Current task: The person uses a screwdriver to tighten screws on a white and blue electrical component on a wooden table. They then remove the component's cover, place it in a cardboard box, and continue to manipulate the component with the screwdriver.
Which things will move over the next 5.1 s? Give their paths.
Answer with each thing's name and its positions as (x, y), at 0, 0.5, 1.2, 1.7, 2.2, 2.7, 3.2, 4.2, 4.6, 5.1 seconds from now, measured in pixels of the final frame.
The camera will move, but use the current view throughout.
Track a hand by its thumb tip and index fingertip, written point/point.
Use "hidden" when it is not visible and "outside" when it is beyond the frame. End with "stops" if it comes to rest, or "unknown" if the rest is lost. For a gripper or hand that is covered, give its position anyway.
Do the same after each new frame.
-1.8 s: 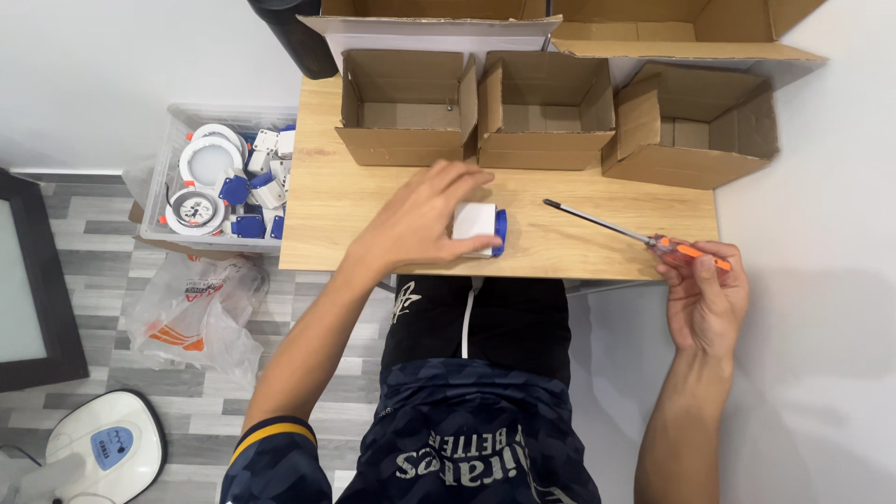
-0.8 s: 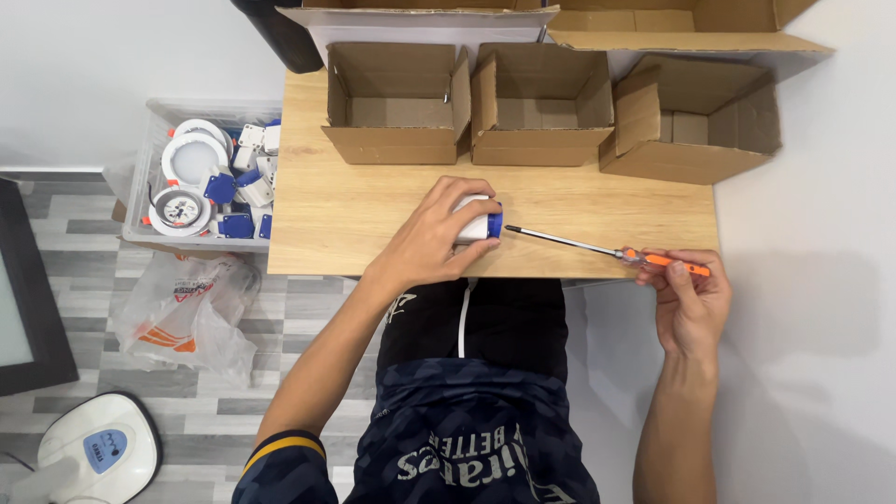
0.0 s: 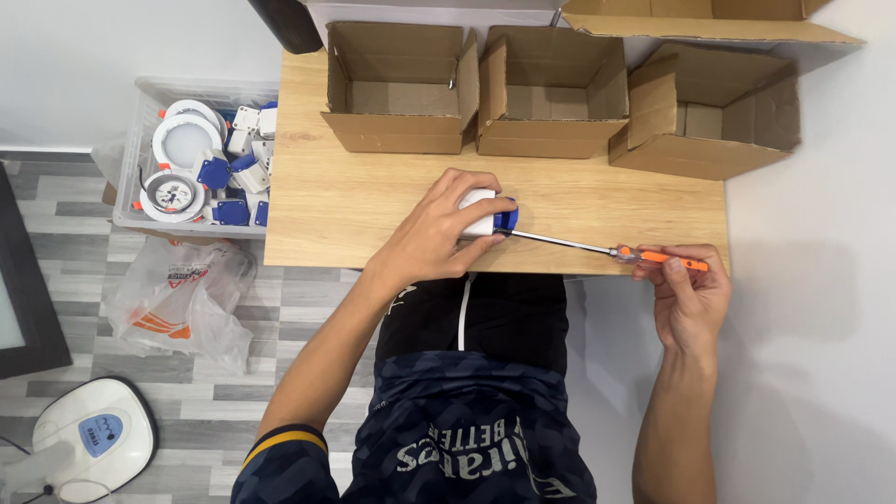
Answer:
right hand: (669, 259)/(668, 255) (676, 254)/(662, 258) (651, 268)/(665, 271) (654, 253)/(651, 243) (643, 264)/(664, 230) (648, 265)/(658, 250) (653, 252)/(630, 257) (656, 243)/(643, 249) (652, 271)/(672, 253) (661, 252)/(647, 253)

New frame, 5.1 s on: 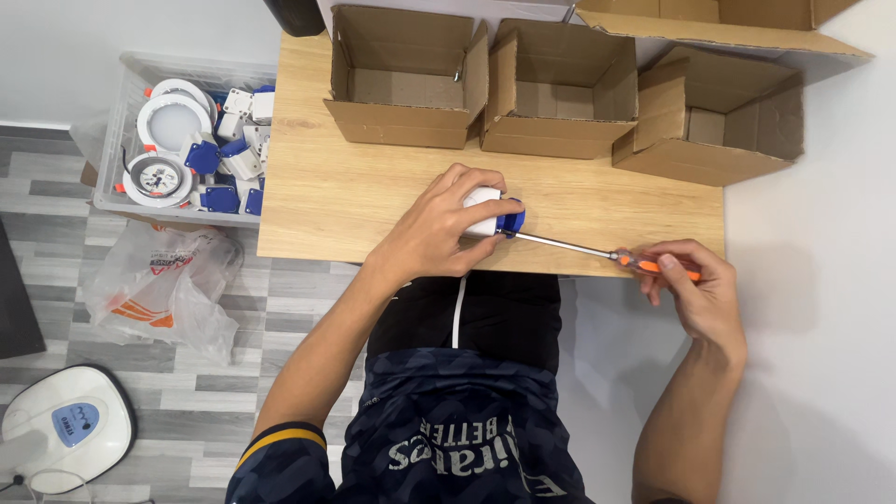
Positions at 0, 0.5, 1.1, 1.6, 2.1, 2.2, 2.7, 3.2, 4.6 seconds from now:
orange-handled screwdriver: (606, 253) (609, 245) (611, 249) (607, 252) (615, 249) (619, 249) (634, 242) (622, 247) (626, 244)
white socket housing: (482, 210) (481, 212) (481, 212) (481, 211) (481, 212) (482, 213) (493, 234) (485, 223) (483, 226)
small silver screw: hidden hidden hidden hidden (509, 235) (510, 235) (535, 214) (519, 212) (416, 83)
left hand: (495, 234)/(520, 209) (494, 234)/(519, 209) (498, 233)/(519, 210) (496, 234)/(520, 209) (493, 236)/(518, 212) (497, 233)/(518, 210) (509, 258)/(515, 224) (493, 263)/(511, 245) (505, 256)/(511, 203)
right hand: (663, 256)/(648, 257) (650, 273)/(675, 247) (664, 266)/(668, 256) (672, 242)/(643, 258) (661, 275)/(680, 266) (666, 276)/(686, 268) (679, 272)/(701, 267) (676, 271)/(687, 261) (690, 262)/(698, 254)

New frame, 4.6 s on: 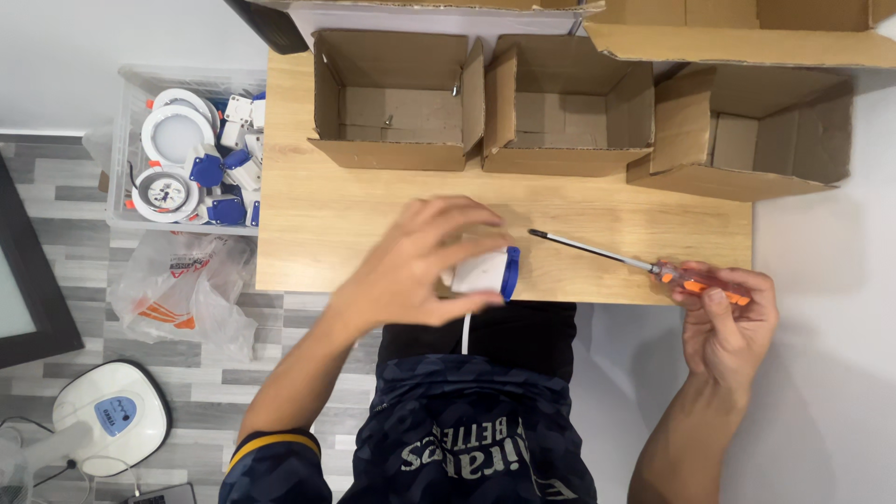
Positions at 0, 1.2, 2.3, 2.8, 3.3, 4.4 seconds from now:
orange-handled screwdriver: (641, 265) (628, 286) (622, 282) stops
left hand: (502, 306)/(509, 244) (512, 283)/(517, 256) stops
right hand: (712, 288)/(721, 278) (699, 293)/(701, 291) (682, 278)/(685, 288) (669, 301)/(688, 302) (667, 300)/(670, 280) (665, 305)/(689, 297)

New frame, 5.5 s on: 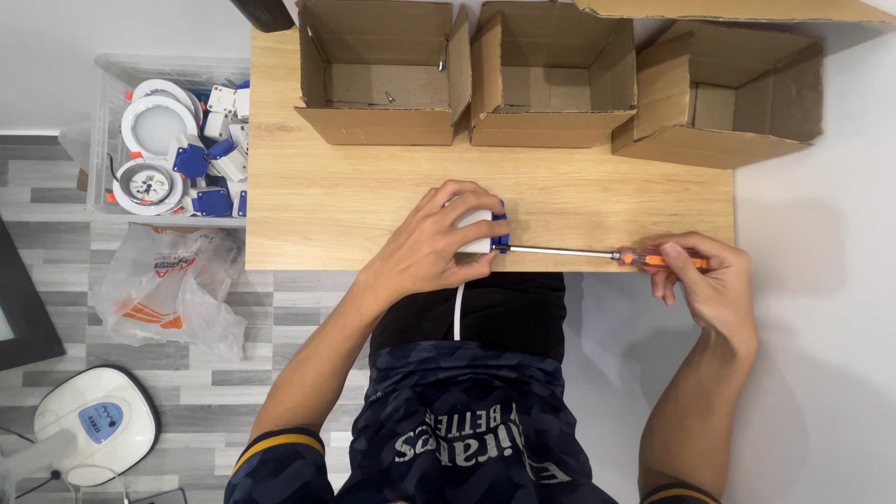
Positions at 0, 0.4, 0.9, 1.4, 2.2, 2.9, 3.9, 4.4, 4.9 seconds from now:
orange-handled screwdriver: (608, 255) (611, 252) (610, 255) (613, 252) (613, 255) (611, 257) (621, 258) (622, 247) (634, 211)
small silver screw: hidden hidden hidden hidden hidden hidden hidden (497, 238) (442, 136)
left hand: (501, 251)/(511, 228) (501, 253)/(498, 247) (500, 251)/(497, 245) (487, 252)/(497, 244) (485, 251)/(491, 247) (482, 249)/(491, 249) (488, 251)/(489, 252) (496, 250)/(490, 251) (437, 154)/(430, 151)
right hand: (665, 243)/(647, 252) (662, 265)/(669, 250) (672, 243)/(653, 253) (660, 270)/(676, 256) (660, 267)/(667, 249) (666, 267)/(664, 257) (670, 283)/(686, 269) (671, 270)/(693, 258) (680, 239)/(701, 227)

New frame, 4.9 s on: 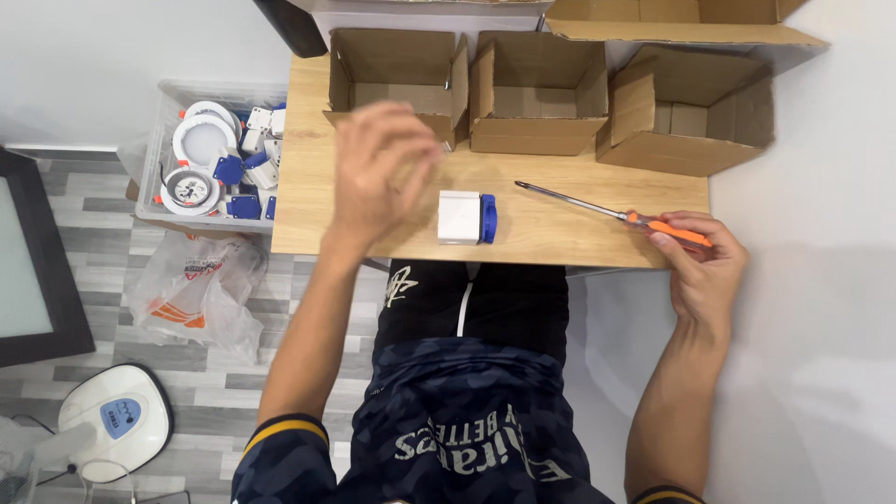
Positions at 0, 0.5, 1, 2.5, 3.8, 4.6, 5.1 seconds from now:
orange-handled screwdriver: (616, 214) (587, 205) stops
white socket housing: (459, 217) (459, 217) (464, 217) (410, 182) stops
blue socket with black core: (487, 218) (487, 218) (492, 214) (510, 230) (514, 244) (529, 210) (503, 199)
small silver screw: (445, 146) (396, 87) stops
left hand: (435, 151)/(429, 148) (424, 133)/(427, 122) (491, 236)/(482, 188) (507, 213)/(511, 210) (631, 97)/(637, 86) (558, 233)/(533, 161) (515, 219)/(522, 164)
right hand: (655, 238)/(673, 226) (614, 225)/(634, 212) (552, 233)/(572, 203) (497, 259)/(519, 205) (512, 254)/(536, 210) (510, 228)/(552, 184) (567, 214)/(592, 178)

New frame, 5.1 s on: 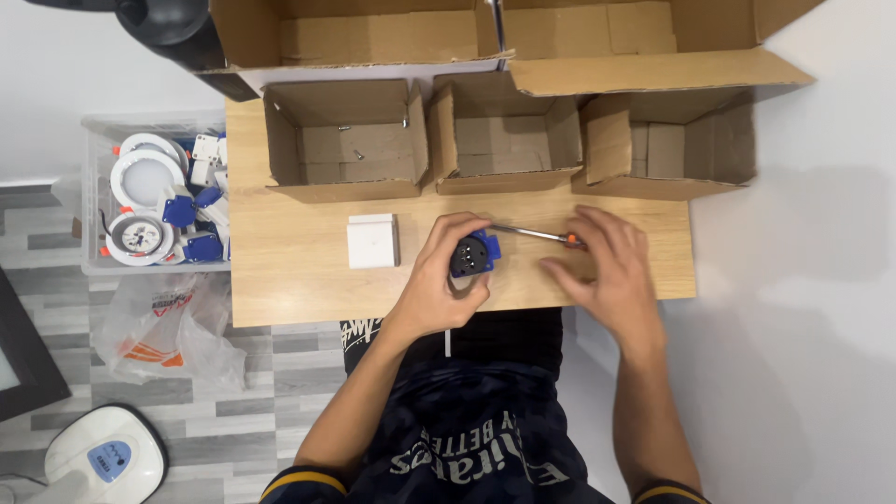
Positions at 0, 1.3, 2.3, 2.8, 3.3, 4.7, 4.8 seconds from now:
orange-handled screwdriver: (563, 238) (541, 301) (543, 307) (541, 316) (536, 318) stops
left hand: (488, 278)/(490, 222) (469, 266)/(471, 235) (469, 269)/(471, 240) (466, 271)/(473, 248) stops
right hand: (542, 260)/(566, 225) (556, 325)/(541, 302) (559, 329)/(540, 305) (559, 343)/(541, 311) (556, 336)/(534, 312) (547, 336)/(532, 307) (547, 336)/(533, 308)

